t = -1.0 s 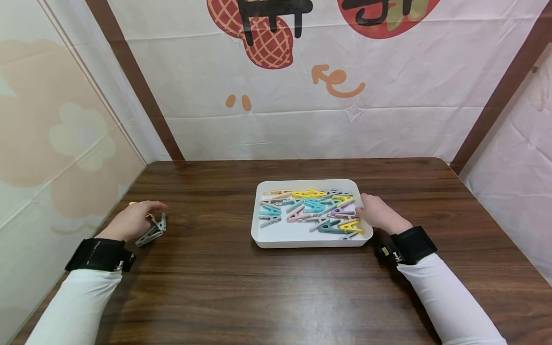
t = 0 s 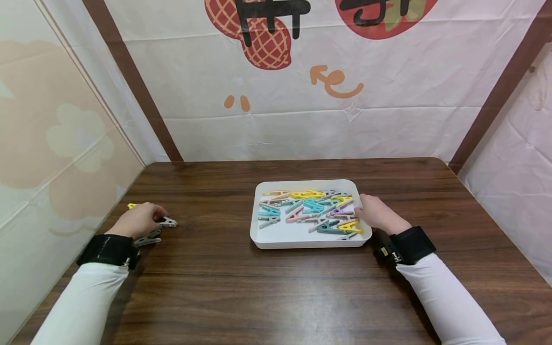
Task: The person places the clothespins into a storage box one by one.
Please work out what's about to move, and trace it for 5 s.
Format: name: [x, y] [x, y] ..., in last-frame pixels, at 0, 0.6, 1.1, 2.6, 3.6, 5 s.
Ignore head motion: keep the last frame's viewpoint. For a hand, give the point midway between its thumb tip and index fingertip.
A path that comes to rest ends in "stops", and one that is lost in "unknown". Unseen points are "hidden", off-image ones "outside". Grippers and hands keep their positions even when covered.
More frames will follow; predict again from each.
gray clothespin: [166, 222] [191, 198] [235, 197] [272, 228] stops
left hand: [154, 222] [177, 204] [220, 203] [252, 233] [224, 216] [148, 236]

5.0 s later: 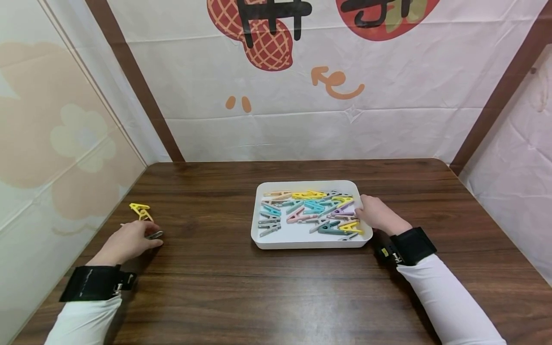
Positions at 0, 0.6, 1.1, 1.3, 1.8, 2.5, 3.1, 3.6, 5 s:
gray clothespin: [154, 234] [176, 222] [221, 214] [243, 217] [274, 225] [276, 234] [276, 236] [268, 237] [268, 237]
left hand: [150, 236] [173, 223] [218, 218] [239, 221] [270, 230] [267, 237] [265, 236] [262, 227] [130, 222]

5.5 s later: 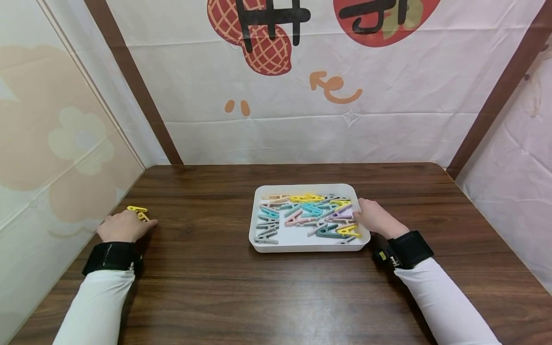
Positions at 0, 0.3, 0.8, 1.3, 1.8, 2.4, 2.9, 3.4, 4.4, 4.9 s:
orange clothespin: [142, 218] [143, 217] [155, 214] [202, 198] [269, 213] [296, 230] [299, 229] [301, 229] [296, 228] [296, 228]
left hand: [132, 225] [133, 224] [143, 224] [190, 206] [255, 218] [277, 232] [280, 230] [281, 230] [212, 195] [143, 192]

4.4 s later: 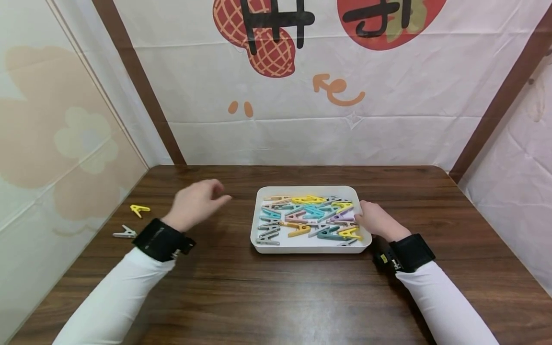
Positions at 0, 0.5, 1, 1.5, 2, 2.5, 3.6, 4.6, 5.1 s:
yellow clothespin: [139, 210] [139, 210] hidden hidden hidden [156, 194] [277, 197] [294, 241] [290, 241]
left hand: [215, 195] [147, 191] [138, 202] [130, 207] [131, 206] [142, 199] [264, 201] [280, 240] [275, 236]

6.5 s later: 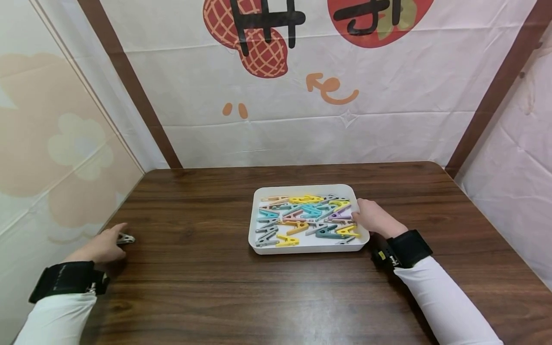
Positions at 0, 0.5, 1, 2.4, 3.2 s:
light gray clothespin: hidden hidden [127, 239] [274, 217] hidden

